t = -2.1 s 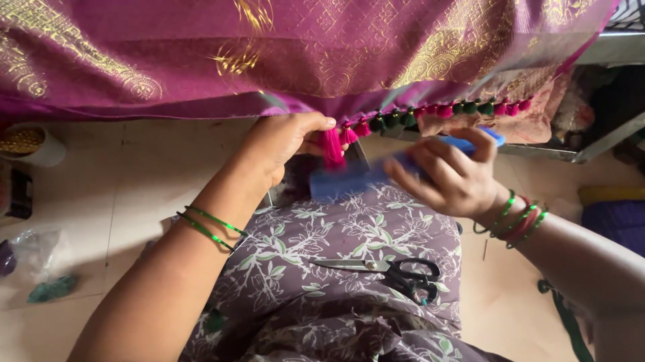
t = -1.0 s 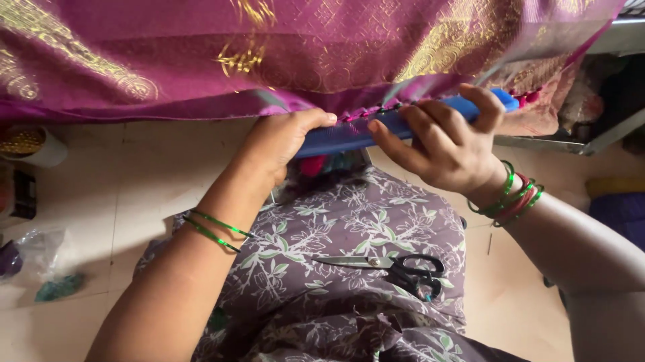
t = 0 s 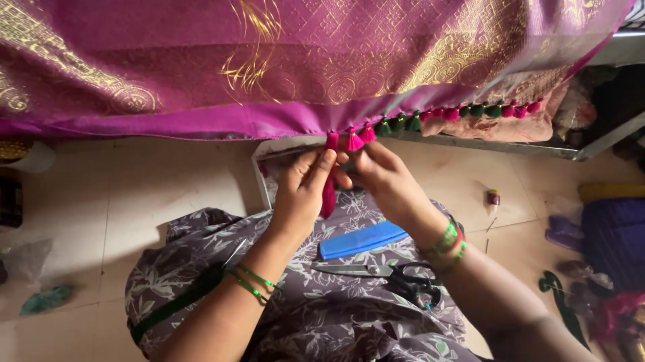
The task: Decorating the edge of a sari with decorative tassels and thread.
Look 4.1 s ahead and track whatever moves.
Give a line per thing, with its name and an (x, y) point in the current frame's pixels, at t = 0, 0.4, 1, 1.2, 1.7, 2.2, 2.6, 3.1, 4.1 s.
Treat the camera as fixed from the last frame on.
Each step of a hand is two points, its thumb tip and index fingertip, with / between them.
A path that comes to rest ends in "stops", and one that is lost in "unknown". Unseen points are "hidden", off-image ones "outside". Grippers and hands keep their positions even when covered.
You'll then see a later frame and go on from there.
blue plastic comb: (367, 239) (367, 239) (367, 239) (367, 239) (367, 239) (367, 239) (367, 239) (367, 239) (409, 166)
long pink thread tassel: (330, 176) (334, 163) (333, 161) (338, 169) (329, 169) (344, 174) (328, 163) (328, 169) (332, 174)
left hand: (330, 154)/(346, 159) (337, 169)/(339, 154) (332, 147)/(338, 146) (344, 163)/(342, 160) (332, 137)/(339, 142) (324, 144)/(328, 142) (334, 140)/(335, 140) (336, 142)/(339, 142) (336, 142)/(337, 137)
right hand: (358, 163)/(345, 147) (344, 133)/(339, 146) (346, 154)/(341, 136) (346, 136)/(341, 133) (337, 160)/(340, 152) (352, 148)/(351, 152) (341, 150)/(342, 135) (342, 150)/(336, 147) (407, 166)/(415, 158)

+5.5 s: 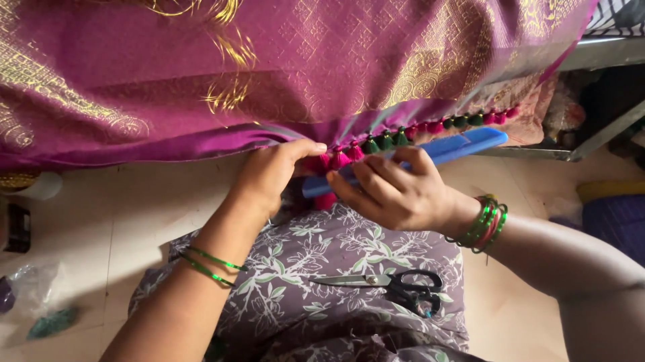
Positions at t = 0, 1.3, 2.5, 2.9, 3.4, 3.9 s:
blue plastic comb: (408, 160) (343, 214) (343, 214) (343, 214) (356, 214) (355, 203)
left hand: (316, 145)/(317, 149) (328, 155)/(335, 156) (327, 169)/(323, 165) (330, 155)/(338, 159) (333, 154)/(333, 152) (328, 149)/(326, 151)
right hand: (355, 186)/(331, 176) (333, 172)/(330, 162) (332, 149)/(324, 153) (342, 169)/(332, 173) (342, 240)/(336, 220) (360, 210)/(358, 194)

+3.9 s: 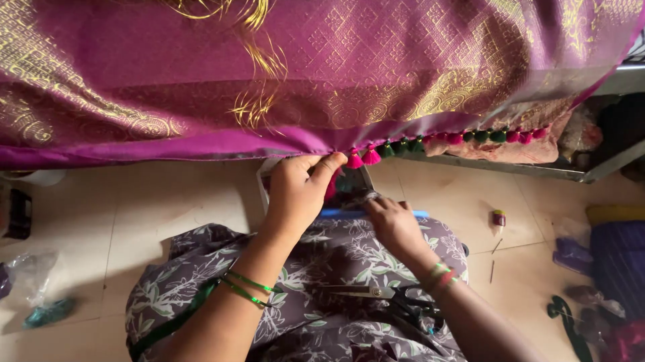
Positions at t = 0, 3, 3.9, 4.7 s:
blue plastic comb: (363, 213) (377, 272) stops
long pink thread tassel: (333, 183) (337, 175) (346, 174) (347, 180)
gold thread strand: hidden hidden (327, 155) (353, 161)
left hand: (341, 157)/(338, 159) (338, 149)/(347, 151) (339, 149)/(351, 152) (341, 156)/(353, 163)
right hand: (366, 220)/(365, 203) (305, 66)/(317, 75) (367, 194)/(364, 186) (524, 200)/(511, 191)

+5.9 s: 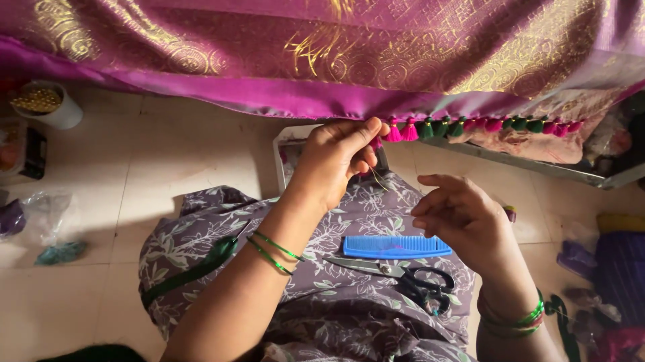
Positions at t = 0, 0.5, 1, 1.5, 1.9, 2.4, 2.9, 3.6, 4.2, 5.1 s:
long pink thread tassel: (373, 149) (371, 153) (353, 171) (350, 132) (352, 143) (356, 138) (361, 126) (359, 138) (367, 129) (362, 153)
gold thread strand: (377, 173) (382, 150) (369, 132) (348, 115) (362, 128) (370, 139) (358, 116) (373, 146) (368, 121) (368, 124)
left hand: (373, 123)/(384, 133) (379, 133)/(377, 150) (368, 143)/(375, 151) (350, 130)/(353, 124) (353, 135)/(353, 133) (358, 138)/(358, 134) (362, 130)/(363, 124) (361, 136)/(361, 128) (364, 133)/(366, 125) (357, 131)/(344, 134)
right hand: (420, 222)/(423, 180) (423, 203)/(417, 181) (392, 126)/(377, 119) (342, 109)/(343, 98) (362, 113)/(363, 102) (401, 154)/(384, 156) (361, 100)/(359, 99) (407, 159)/(388, 158) (364, 107)/(362, 94) (380, 128)/(375, 129)

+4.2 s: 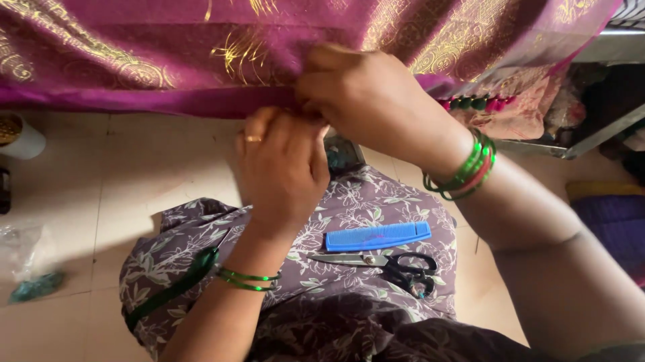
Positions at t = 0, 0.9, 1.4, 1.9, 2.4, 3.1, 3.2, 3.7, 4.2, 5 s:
long pink thread tassel: (319, 127) (323, 150) (321, 149) (341, 148) (341, 142) (342, 149) (340, 149) (351, 144) (340, 150) (340, 150)
gold thread strand: (319, 119) (326, 121) (327, 122) (341, 134) (341, 133) (333, 133) (336, 135) (351, 126) (342, 131) (342, 128)
left hand: (319, 131)/(319, 123) (314, 130)/(303, 134) (316, 124)/(307, 124) (343, 141)/(335, 141) (336, 145)/(339, 137) (327, 138)/(323, 139) (333, 139)/(330, 139) (343, 155)/(344, 150) (347, 158)/(334, 151) (324, 132)/(329, 113)
right hand: (314, 105)/(309, 93) (339, 124)/(335, 126) (341, 127)/(338, 126) (344, 129)/(352, 127) (354, 129)/(352, 123) (344, 135)/(335, 121) (349, 135)/(344, 123) (364, 106)/(367, 101) (354, 135)/(351, 130) (354, 139)/(353, 129)

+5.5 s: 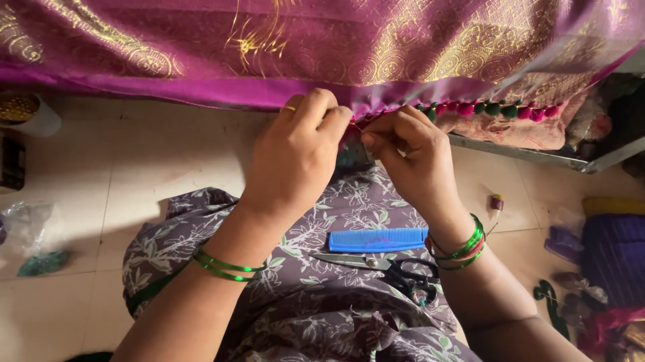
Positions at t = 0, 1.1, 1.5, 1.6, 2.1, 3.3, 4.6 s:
gold thread strand: (357, 127) (348, 123) (365, 119) (368, 126) (366, 122) (362, 136) (342, 137)
left hand: (339, 129)/(347, 113) (336, 116)/(321, 124) (357, 120)/(354, 125) (361, 123)/(358, 120) (356, 128)/(353, 122) (353, 137)/(350, 135) (330, 153)/(328, 151)
right hand: (368, 139)/(369, 134) (378, 139)/(360, 132) (374, 140)/(369, 127) (371, 145)/(369, 133) (381, 120)/(380, 89) (361, 147)/(365, 129) (357, 159)/(360, 154)

